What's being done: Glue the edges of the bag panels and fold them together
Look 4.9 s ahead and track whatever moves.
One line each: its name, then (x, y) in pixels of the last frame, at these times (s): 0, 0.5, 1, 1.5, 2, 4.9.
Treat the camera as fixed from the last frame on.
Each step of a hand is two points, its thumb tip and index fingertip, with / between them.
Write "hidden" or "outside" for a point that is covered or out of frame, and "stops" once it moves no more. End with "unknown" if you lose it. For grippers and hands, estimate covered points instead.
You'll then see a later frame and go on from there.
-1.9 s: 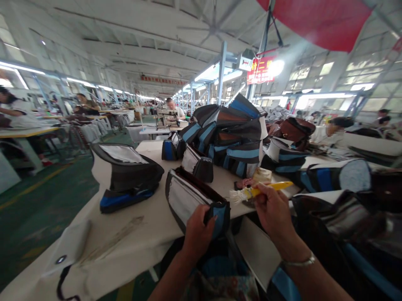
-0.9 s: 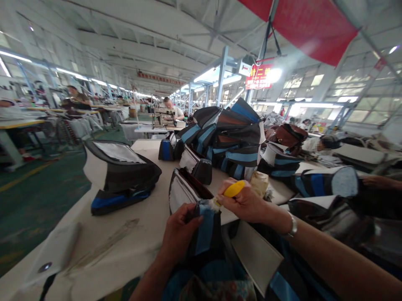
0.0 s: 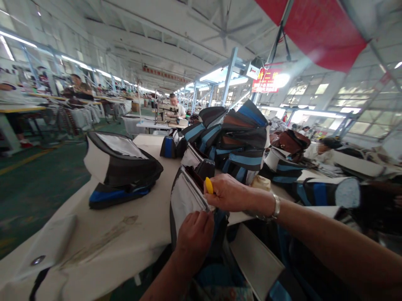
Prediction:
yellow-handled glue brush: (209, 187) (208, 179) (225, 200) (199, 194) (205, 174) (239, 186)
black bag with light blue stripe and patterned lining: (197, 207) (196, 211) (191, 222) (181, 229) (193, 226) (181, 171)
left hand: (211, 220)/(214, 220) (214, 224)/(216, 226) (173, 215)/(171, 214) (168, 238)/(168, 222) (182, 209)/(180, 195) (174, 164)/(176, 168)
right hand: (209, 193)/(214, 197) (205, 188)/(211, 193) (223, 187)/(227, 197) (205, 186)/(206, 192) (198, 168)/(200, 176) (240, 184)/(239, 181)

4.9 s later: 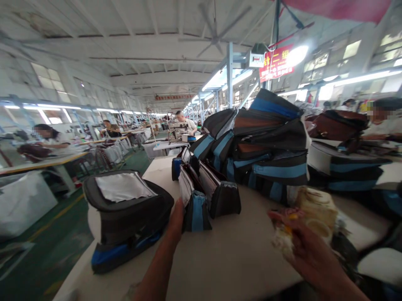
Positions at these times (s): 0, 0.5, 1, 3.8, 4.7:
yellow-handled glue brush: (286, 228) (236, 210) (239, 211) hidden hidden
black bag with light blue stripe and patterned lining: (194, 203) (197, 200) (194, 203) (189, 214) (189, 214)
dark bag with royal blue stripe and brown side: (126, 205) (126, 205) (126, 205) outside outside
left hand: (181, 199)/(187, 201) (188, 192)/(195, 197) (192, 192)/(191, 191) outside outside
right hand: (287, 225)/(283, 216) (237, 201)/(242, 210) (240, 206)/(245, 210) unknown

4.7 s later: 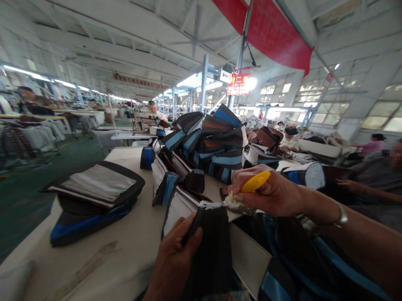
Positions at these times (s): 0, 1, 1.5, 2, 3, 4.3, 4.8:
yellow-handled glue brush: (247, 187) (213, 191) (200, 194) (215, 239) (183, 189) (197, 241) (205, 224)
dark bag with royal blue stripe and brown side: (200, 234) (197, 240) (198, 242) (172, 257) (161, 260) hidden (147, 252)
left hand: (203, 229)/(203, 213) (201, 246)/(213, 224) (204, 250)/(215, 228) (150, 242)/(151, 226) (139, 238)/(144, 255) unknown
right hand: (236, 201)/(239, 202) (213, 201)/(224, 204) (204, 204)/(214, 206) (217, 210)/(215, 219) (166, 198)/(163, 204) (203, 225)/(205, 237) (204, 221)/(207, 223)

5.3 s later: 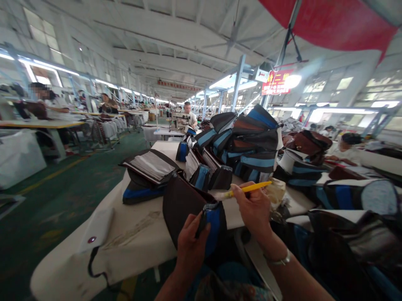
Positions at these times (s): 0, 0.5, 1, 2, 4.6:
yellow-handled glue brush: (242, 191) (253, 196) (239, 192) (245, 191) (252, 178)
dark bag with royal blue stripe and brown side: (192, 216) (194, 216) (195, 213) (192, 213) (184, 210)
left hand: (208, 223)/(209, 214) (205, 219)/(205, 224) (207, 219)/(209, 219) (210, 222)/(217, 209) (177, 204)/(177, 197)
right hand: (232, 187)/(236, 194) (239, 188)/(241, 193) (229, 189)/(232, 196) (232, 193)/(235, 196) (245, 179)/(242, 175)

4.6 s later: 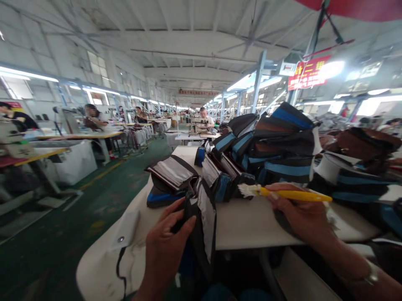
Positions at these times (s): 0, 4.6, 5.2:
yellow-handled glue brush: (283, 194) (360, 228) (323, 208)
dark bag with royal blue stripe and brown side: (201, 226) (188, 154) (188, 154)
black bag with light blue stripe and gray panel: (172, 174) (205, 211) (207, 213)
left hand: (193, 218)/(194, 210) (207, 249)/(201, 236) unknown
right hand: (273, 195)/(269, 189) (344, 220)/(340, 219) (311, 206)/(316, 210)

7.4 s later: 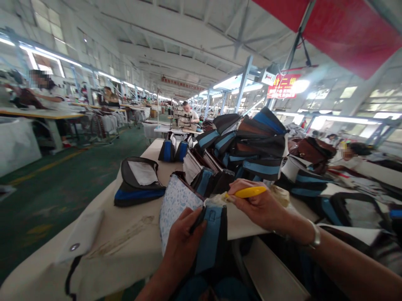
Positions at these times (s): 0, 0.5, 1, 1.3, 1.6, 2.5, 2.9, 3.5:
yellow-handled glue brush: (241, 194) (236, 187) (223, 183) (228, 204) (190, 219) (166, 225) (241, 184) (249, 209)
black bag with light blue stripe and gray panel: (195, 224) (194, 224) (192, 223) (180, 230) (157, 228) (158, 256) (165, 248) (186, 199)
left hand: (206, 220)/(210, 221) (205, 227)/(213, 212) (200, 230)/(208, 217) (170, 226)/(166, 216) (159, 243)/(144, 225) (148, 227)/(157, 228) (138, 236)/(148, 225) (154, 185)/(150, 182)
right hand: (231, 198)/(229, 199) (226, 194)/(227, 199) (220, 189)/(226, 193) (229, 191)/(230, 199) (193, 206)/(194, 218) (164, 223)/(156, 226) (224, 183)/(223, 182) (254, 203)/(258, 211)

